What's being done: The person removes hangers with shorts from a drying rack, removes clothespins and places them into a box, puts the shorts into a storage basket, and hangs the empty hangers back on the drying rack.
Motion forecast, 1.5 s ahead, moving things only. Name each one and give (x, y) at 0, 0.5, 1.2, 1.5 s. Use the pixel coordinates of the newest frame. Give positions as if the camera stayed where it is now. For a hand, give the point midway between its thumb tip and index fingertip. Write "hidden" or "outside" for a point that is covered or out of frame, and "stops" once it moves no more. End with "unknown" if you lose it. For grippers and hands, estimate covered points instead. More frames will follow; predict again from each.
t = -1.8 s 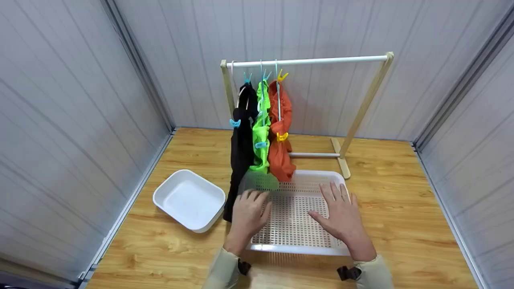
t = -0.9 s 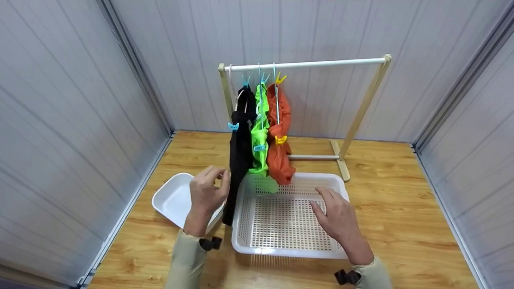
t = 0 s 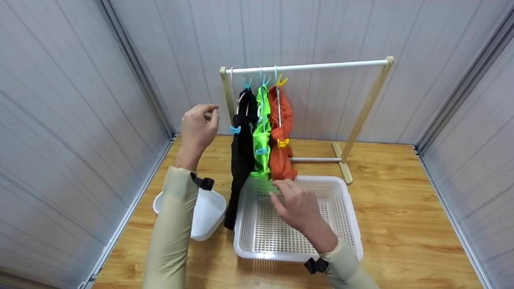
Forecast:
left hand: (216, 108) (216, 82) (227, 84) (227, 87)
right hand: (269, 189) (247, 180) (233, 170) (236, 167)

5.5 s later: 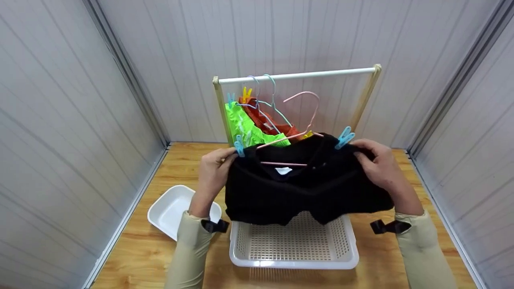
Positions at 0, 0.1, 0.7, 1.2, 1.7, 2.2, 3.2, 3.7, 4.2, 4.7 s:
black garment: hidden (303, 185) (300, 196) (298, 209) (297, 216) (297, 220) (296, 215) (297, 217) stops
pink wire hanger: hidden (296, 145) (296, 161) (295, 180) (293, 193) (289, 197) (287, 191) (287, 194) stops
blue clothespin: hidden (241, 145) (246, 160) (250, 180) (251, 195) (249, 203) (248, 195) (249, 198) (249, 202) (250, 204)
blue clothespin: hidden (347, 137) (341, 154) (331, 171) (328, 184) (323, 189) (320, 179) (320, 184) (317, 187) (318, 188)

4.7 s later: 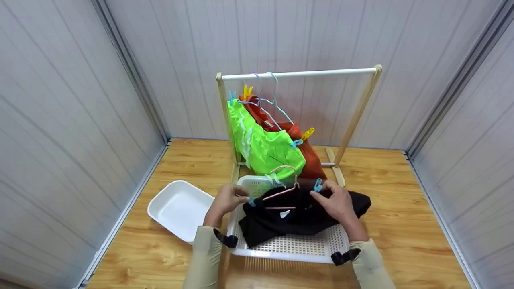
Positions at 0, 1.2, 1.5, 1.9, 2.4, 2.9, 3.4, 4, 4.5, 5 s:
black garment: (299, 215) (298, 215) (298, 215) (298, 215) (298, 214) (298, 215) (298, 216) (306, 216) (313, 211) (311, 210)
pink wire hanger: (287, 194) (286, 195) (287, 195) (286, 195) (286, 195) (285, 195) (284, 198) (289, 203) (285, 186) (261, 182)
blue clothespin: (251, 201) (204, 195) (194, 197) (186, 196) (180, 213) stops
blue clothespin: (318, 185) (317, 186) (317, 186) (318, 186) (318, 186) (317, 186) (315, 191) (317, 197) (311, 180) (298, 180)
left hand: (247, 197) (196, 190) (186, 192) (177, 190) (176, 188) (193, 178) (233, 185) (286, 213) (298, 209) (288, 194)
right hand: (314, 191) (314, 192) (314, 192) (314, 191) (314, 192) (313, 191) (325, 198) (346, 199) (351, 190) (348, 176)

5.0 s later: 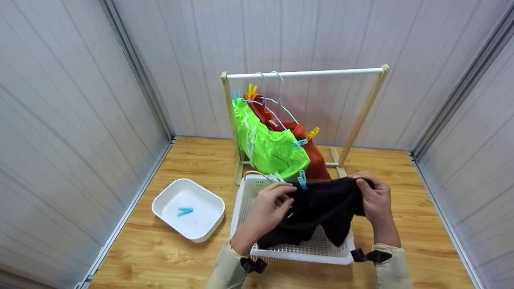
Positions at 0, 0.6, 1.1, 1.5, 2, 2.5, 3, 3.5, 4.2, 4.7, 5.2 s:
pink wire hanger: (265, 181) (245, 189) (238, 198) (234, 202) (267, 203) (266, 202) (267, 198) (272, 195) (275, 194) (275, 191) (277, 190)
blue clothespin: (302, 180) (292, 182) (284, 184) (280, 186) (281, 186) (279, 185) (261, 177) (216, 176) (192, 187) (186, 199) (186, 199)
left hand: (292, 193) (285, 183) (280, 185) (270, 178) (274, 179) (271, 178) (250, 170) (206, 169) (182, 181) (172, 189) (180, 186)
right hand: (352, 177) (340, 168) (326, 163) (322, 164) (321, 165) (321, 164) (326, 165) (335, 164) (340, 165) stops

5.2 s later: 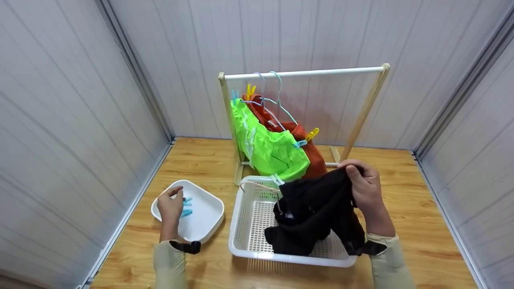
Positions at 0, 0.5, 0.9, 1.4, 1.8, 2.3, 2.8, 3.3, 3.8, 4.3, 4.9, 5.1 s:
black garment: (314, 211) (311, 203) (308, 198) (307, 198) (305, 193) (298, 197) (293, 199) (285, 207) (280, 215) stops
pink wire hanger: (275, 193) (277, 178) (272, 175) (268, 173) (270, 163) (274, 166) (274, 170) (266, 178) (271, 184) (272, 186) stops
left hand: (179, 188) (208, 196) (242, 196) (257, 202) (251, 191) (246, 180) (255, 179) (265, 176) (269, 178) (271, 181) (267, 180) (266, 181)
right hand: (341, 165) (356, 157) (364, 150) (372, 143) (377, 144) (365, 162) (356, 171) (336, 180) (295, 184) (292, 189) (315, 189) (323, 191)

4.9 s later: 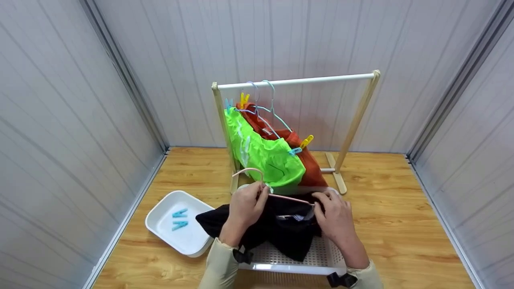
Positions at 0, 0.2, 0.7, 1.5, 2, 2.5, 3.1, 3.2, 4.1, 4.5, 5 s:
black garment: (275, 226) (275, 226) (276, 224) (272, 225) (277, 227) (281, 228) (281, 229) (281, 230) (283, 233) stops
pink wire hanger: (270, 197) (270, 197) (273, 196) (272, 195) (290, 194) (312, 191) (304, 200) (304, 200) (307, 206) (311, 208) (316, 201)
left hand: (263, 189) (262, 190) (262, 187) (265, 187) (285, 188) (310, 183) (291, 200) (285, 202) (255, 213) (249, 223) (249, 228)
right hand: (312, 197) (320, 198) (332, 199) (330, 201) (350, 195) (386, 194) (384, 194) (383, 194) (383, 198) (392, 198) (402, 199)

